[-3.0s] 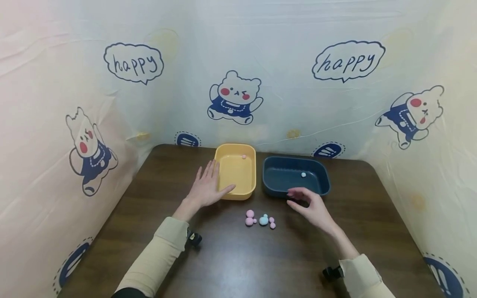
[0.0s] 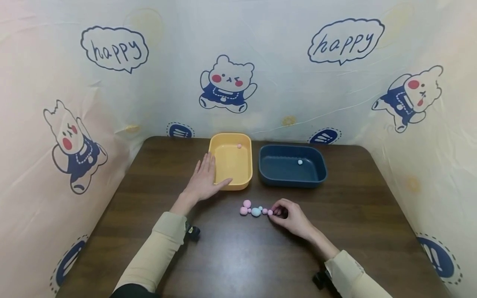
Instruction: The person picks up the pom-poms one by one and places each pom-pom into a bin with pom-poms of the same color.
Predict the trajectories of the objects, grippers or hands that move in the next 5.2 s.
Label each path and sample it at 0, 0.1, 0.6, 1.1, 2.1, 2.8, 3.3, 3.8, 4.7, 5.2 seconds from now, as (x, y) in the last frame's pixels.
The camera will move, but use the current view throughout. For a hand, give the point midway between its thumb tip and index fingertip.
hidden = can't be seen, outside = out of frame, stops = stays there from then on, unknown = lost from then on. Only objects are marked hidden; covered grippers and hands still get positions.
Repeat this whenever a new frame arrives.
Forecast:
small pink pom-pom: (270, 212) (272, 211) (274, 200) (271, 191) (261, 176) (252, 164) (243, 160) hidden hidden hidden
right hand: (263, 215) (265, 213) (267, 203) (263, 193) (253, 179) (245, 165) (235, 162) (234, 163) (251, 179) (263, 195)

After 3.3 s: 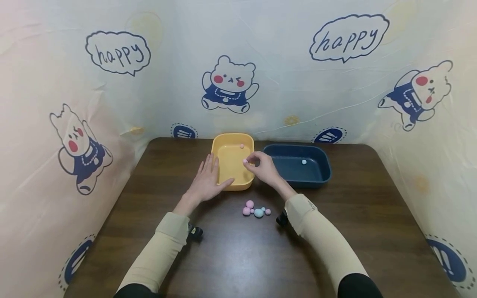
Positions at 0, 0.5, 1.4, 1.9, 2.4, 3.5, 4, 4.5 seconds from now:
right hand: (238, 162) (237, 163) (253, 179) (265, 196) (266, 205) (262, 213) (260, 212) (263, 206)

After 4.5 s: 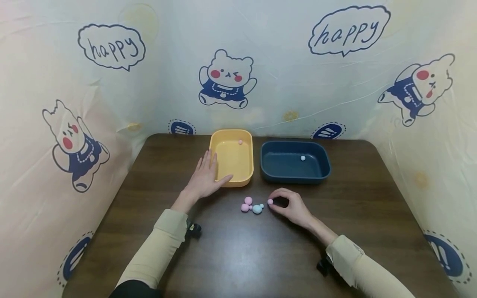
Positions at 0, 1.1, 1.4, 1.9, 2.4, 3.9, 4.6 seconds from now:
small pink pom-pom: (270, 201) (267, 179) (265, 173) (262, 166) (255, 159) (237, 156) (236, 160)
right hand: (261, 203) (258, 180) (256, 174) (254, 167) (247, 160) (229, 157) (227, 161)

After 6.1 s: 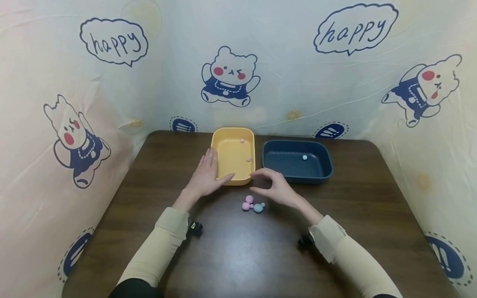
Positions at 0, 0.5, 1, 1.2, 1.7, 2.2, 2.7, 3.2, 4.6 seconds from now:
large pink pom-pom: (249, 199) (249, 199) (249, 199) (249, 199) (248, 199) (249, 196) (252, 188) (250, 174) (236, 153)
right hand: (243, 183) (248, 192) (243, 196) (242, 198) (240, 199) (243, 198) (245, 189) (243, 175) (228, 154)

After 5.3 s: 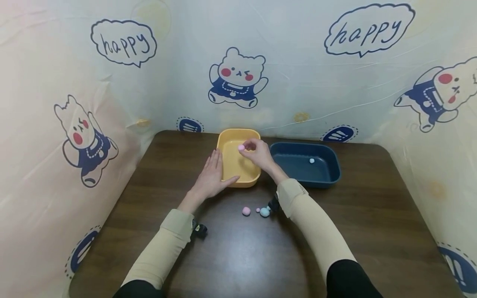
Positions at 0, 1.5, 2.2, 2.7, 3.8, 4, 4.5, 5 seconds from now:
large pink pom-pom: (241, 148) (242, 166) stops
large pink pom-pom: (246, 211) (246, 211) (246, 211) (246, 211) (246, 211) (246, 211) (249, 208) (252, 201)
right hand: (234, 148) (237, 154) (242, 176) (245, 197) (238, 213) (238, 213) (240, 209) (244, 201)

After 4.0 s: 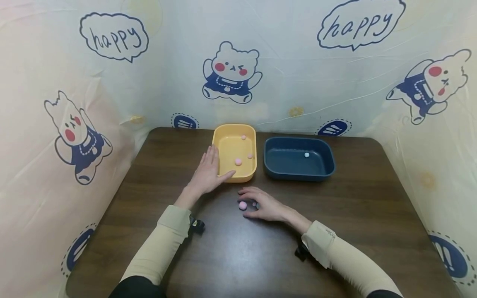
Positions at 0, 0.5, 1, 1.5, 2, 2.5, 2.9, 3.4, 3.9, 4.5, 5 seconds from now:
large pink pom-pom: (242, 205) (245, 203) (248, 196) (248, 179) (247, 162) (244, 152) (241, 148) (234, 148) (240, 144) (246, 139) (246, 139)
right hand: (234, 208) (236, 204) (239, 196) (239, 180) (238, 163) (236, 154) (233, 149) (227, 149) (228, 147) (235, 150) (242, 169)

